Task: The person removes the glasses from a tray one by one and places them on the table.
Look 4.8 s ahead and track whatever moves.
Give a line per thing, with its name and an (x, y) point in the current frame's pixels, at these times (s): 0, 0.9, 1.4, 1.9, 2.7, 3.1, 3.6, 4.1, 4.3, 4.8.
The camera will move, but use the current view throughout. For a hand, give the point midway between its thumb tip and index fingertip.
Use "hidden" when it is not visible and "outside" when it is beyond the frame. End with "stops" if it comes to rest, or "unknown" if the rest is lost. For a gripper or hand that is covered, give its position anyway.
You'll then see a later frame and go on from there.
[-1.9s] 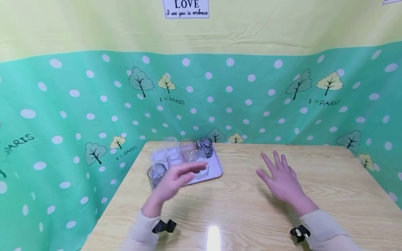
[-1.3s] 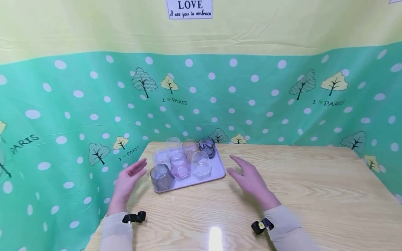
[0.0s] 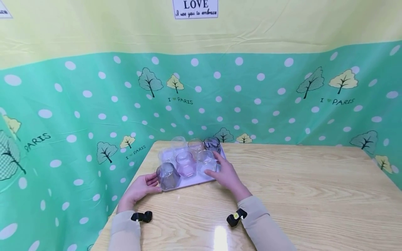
clear rounded glass: (206, 162) (206, 163) (206, 163) (206, 163) (207, 163) (209, 162) (217, 155) (236, 149) (243, 149) (242, 147)
right hand: (207, 161) (205, 162) (205, 162) (205, 163) (206, 164) (207, 162) (216, 156) (237, 148) (243, 147) (243, 145)

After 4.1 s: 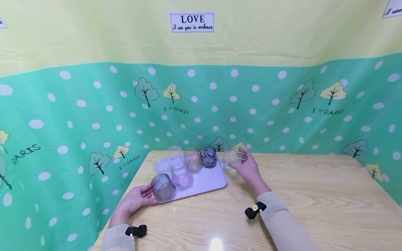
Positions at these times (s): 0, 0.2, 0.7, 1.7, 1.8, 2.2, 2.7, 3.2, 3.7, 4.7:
right hand: (233, 157) (239, 155) (239, 153) (236, 153) (235, 153) (235, 153) (235, 153) (235, 153) (235, 156) (242, 160)

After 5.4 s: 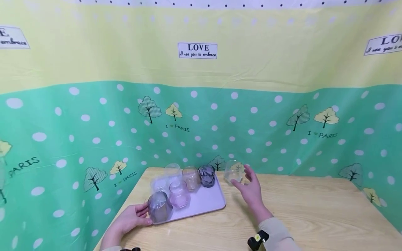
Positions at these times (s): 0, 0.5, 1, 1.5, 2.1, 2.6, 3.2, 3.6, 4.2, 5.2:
right hand: (238, 174) (224, 177) (211, 176) (210, 174) stops

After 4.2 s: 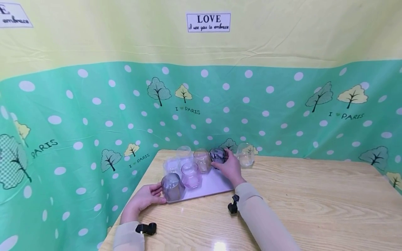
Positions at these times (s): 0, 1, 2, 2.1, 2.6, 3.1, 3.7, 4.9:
dark textured glass: (218, 157) (218, 157) (222, 157) (223, 158) (228, 163) (239, 171) (259, 170) (269, 158)
right hand: (217, 157) (218, 158) (221, 157) (222, 158) (228, 162) (240, 169) (259, 168) (270, 156)

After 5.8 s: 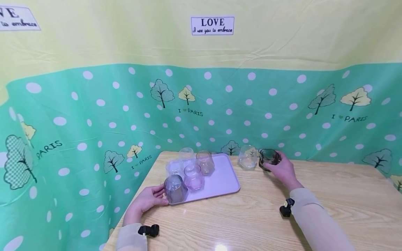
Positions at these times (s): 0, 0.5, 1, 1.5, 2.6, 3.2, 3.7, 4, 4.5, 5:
right hand: (270, 158) (270, 158) (271, 158) (273, 160) (239, 156) (211, 163) (208, 160) (207, 160) (205, 160) (204, 160)

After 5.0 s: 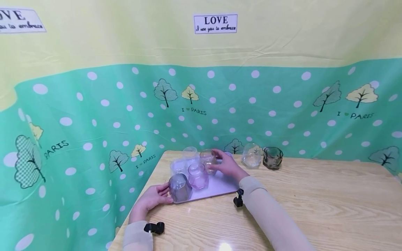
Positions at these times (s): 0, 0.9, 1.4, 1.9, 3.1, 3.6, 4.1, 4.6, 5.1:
amber tinted glass: (209, 161) (209, 161) (210, 162) (211, 162) (216, 162) (223, 161) (228, 165) (242, 168) (258, 175)
right hand: (208, 158) (209, 159) (209, 159) (210, 159) (216, 160) (224, 158) (230, 162) (243, 166) (260, 174)

